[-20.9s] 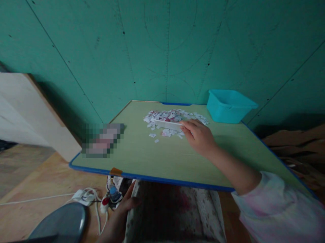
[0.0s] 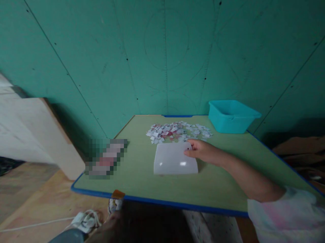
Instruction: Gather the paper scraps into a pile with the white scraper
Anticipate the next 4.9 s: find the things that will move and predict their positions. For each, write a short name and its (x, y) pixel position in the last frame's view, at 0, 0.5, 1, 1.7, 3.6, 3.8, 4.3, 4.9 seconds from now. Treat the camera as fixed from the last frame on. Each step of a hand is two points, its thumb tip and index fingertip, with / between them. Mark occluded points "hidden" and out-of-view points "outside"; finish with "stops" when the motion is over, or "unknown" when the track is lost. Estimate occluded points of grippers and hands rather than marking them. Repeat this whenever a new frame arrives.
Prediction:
white scraper: (176, 158) (176, 158) (169, 171) (168, 178) (182, 146) (182, 147) (175, 162) (178, 146)
stained white bin: hidden hidden (181, 229) (177, 238) (184, 237) stops
right hand: (184, 153)/(184, 151) (184, 154)/(185, 152) (178, 166)/(179, 164) (178, 173)/(175, 169) (188, 139)/(190, 141) (189, 139)/(190, 141) (184, 160)/(182, 155) (187, 141)/(188, 140)

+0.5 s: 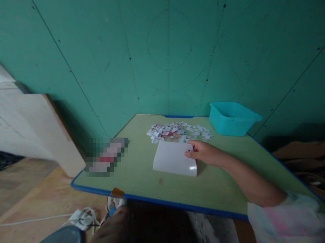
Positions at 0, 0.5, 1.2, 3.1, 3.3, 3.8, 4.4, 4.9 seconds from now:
white scraper: (175, 158) (168, 171) (166, 178) (182, 146) (182, 148) (174, 162) (178, 146) (180, 145)
pile of paper scraps: (178, 132) (178, 132) (178, 132) (173, 131) (174, 131) (176, 135) (171, 130) (170, 130)
stained white bin: hidden (178, 230) (174, 238) (181, 237) (181, 237) (182, 238) (180, 239) (182, 242)
right hand: (184, 155)/(184, 153) (177, 166)/(178, 165) (177, 173)/(174, 170) (188, 139)/(189, 142) (188, 139)/(190, 142) (183, 161)/(181, 156) (187, 142)/(187, 141) (189, 142)/(188, 140)

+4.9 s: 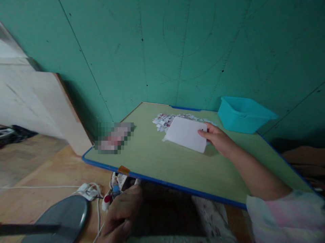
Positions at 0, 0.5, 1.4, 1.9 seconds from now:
white scraper: (186, 134) (184, 138) (177, 143) (176, 147)
pile of paper scraps: (178, 118) (181, 120) (183, 123) (183, 123)
left hand: (126, 226)/(133, 227) (127, 223)/(135, 220) (131, 224)/(136, 222) (131, 223)/(134, 225)
right hand: (196, 132)/(195, 130) (192, 136)/(192, 135) (187, 141)/(187, 140) (186, 145)/(185, 143)

